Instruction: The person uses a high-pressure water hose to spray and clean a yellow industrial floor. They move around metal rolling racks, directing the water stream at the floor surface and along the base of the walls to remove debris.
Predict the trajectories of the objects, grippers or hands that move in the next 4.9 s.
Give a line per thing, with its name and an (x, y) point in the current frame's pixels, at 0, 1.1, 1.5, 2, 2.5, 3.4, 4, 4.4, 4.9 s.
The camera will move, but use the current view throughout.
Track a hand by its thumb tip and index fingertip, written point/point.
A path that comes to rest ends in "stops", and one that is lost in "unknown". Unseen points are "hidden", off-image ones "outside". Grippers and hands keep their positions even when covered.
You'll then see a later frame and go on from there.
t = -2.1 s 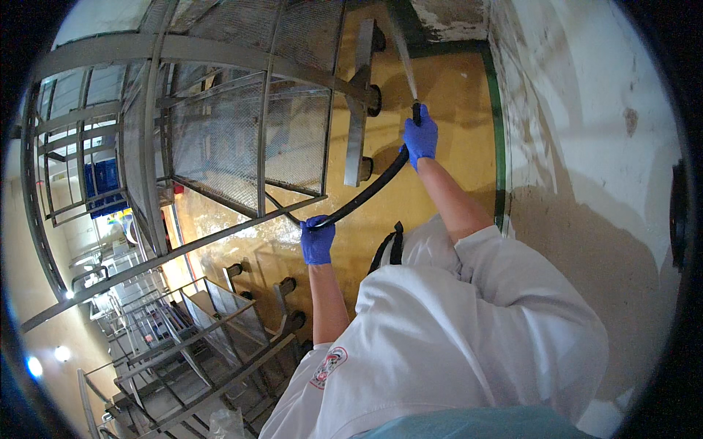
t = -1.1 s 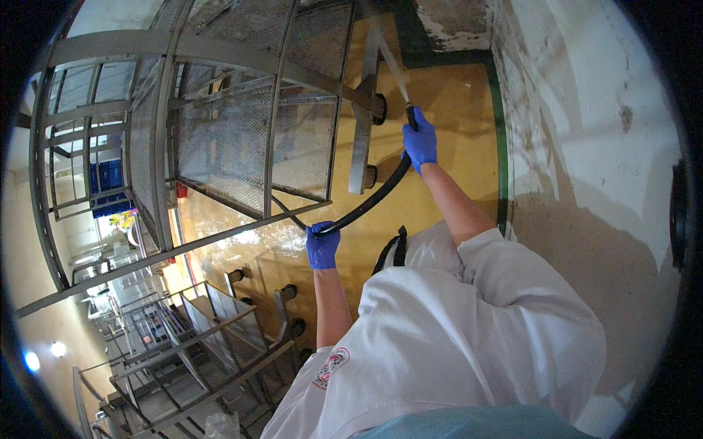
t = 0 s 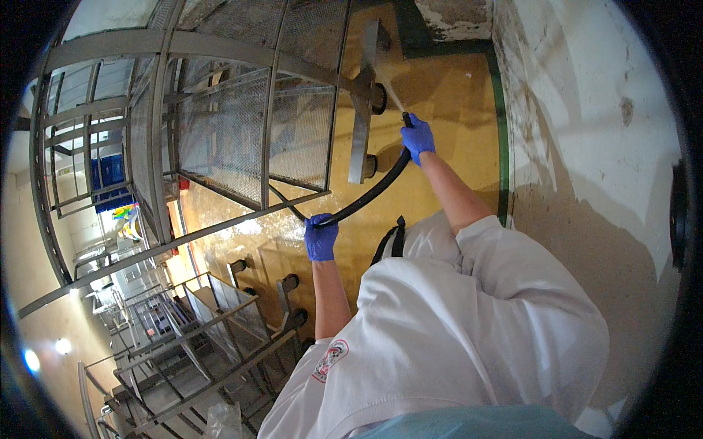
black water hose: (377, 190) (377, 188) (375, 187) (376, 196) (370, 231) (343, 266) (343, 272) (347, 273) (359, 286)
left hand: (306, 218)/(310, 225) (308, 219)/(311, 225) (308, 217)/(311, 223) (309, 219)/(313, 226) (309, 242)/(312, 250) (296, 278)/(297, 285) (293, 282)/(295, 289) (305, 289)/(307, 294) (308, 293)/(309, 296)
right hand: (405, 129)/(405, 122) (399, 127)/(397, 114) (407, 122)/(412, 107) (413, 134)/(415, 125) (406, 175)/(405, 166) (363, 217)/(365, 202) (356, 226)/(359, 210) (359, 229)/(363, 212) (374, 243)/(377, 229)

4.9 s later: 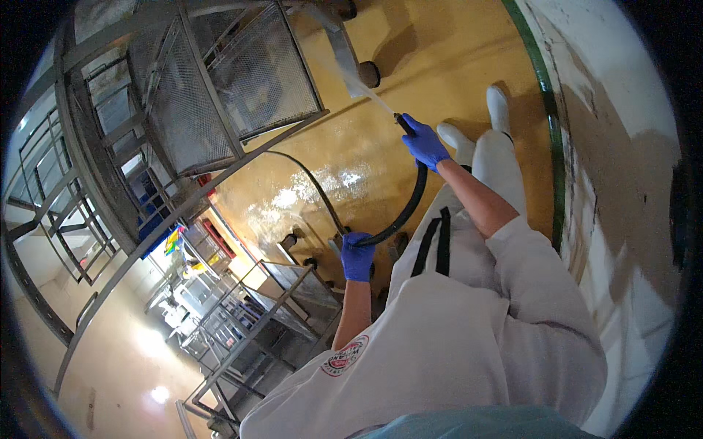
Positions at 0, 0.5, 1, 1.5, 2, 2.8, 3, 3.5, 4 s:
black water hose: (411, 206) (415, 149) (403, 95) (389, 77) (391, 86) (394, 88) (394, 86) (393, 85) (384, 84)
left hand: (353, 239)/(356, 242) (367, 186)/(368, 196) (392, 142)/(392, 148) (389, 128)/(390, 127) (393, 136)/(394, 134) (396, 134)/(398, 129) (399, 131)/(400, 128) (399, 129)/(402, 123) (398, 125)/(399, 120)
right hand: (407, 141)/(404, 123) (385, 85)/(375, 67) (370, 50)/(363, 46) (347, 40)/(339, 37) (343, 53)/(340, 52) (343, 62)/(345, 63) (342, 64)/(347, 65) (340, 65)/(344, 67) (336, 43)/(335, 40)

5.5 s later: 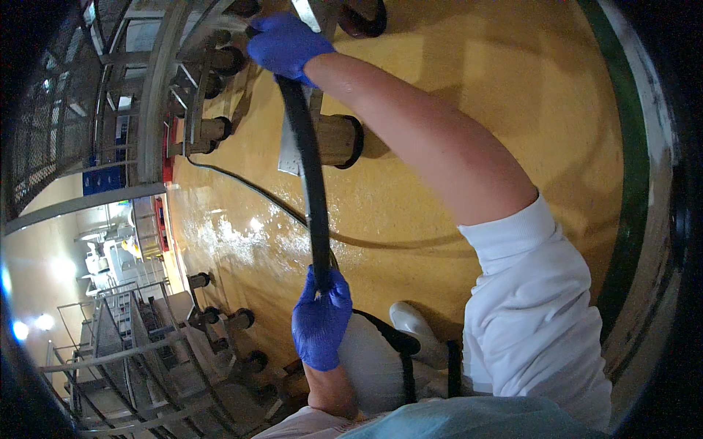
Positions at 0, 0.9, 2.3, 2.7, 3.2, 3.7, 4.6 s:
black water hose: (311, 170) (323, 177) (337, 177) (317, 183) (402, 168) (438, 169) (442, 182)
left hand: (312, 276)/(315, 268) (318, 273)/(323, 265) (314, 277)/(316, 271) (302, 277)/(306, 266) (314, 266)/(334, 242) (354, 254)/(363, 227) (349, 258)/(353, 246)
right hand: (248, 50)/(252, 48) (261, 55)/(271, 45) (276, 52)/(280, 53) (277, 55)/(274, 58) outside (439, 3)/(433, 2) outside

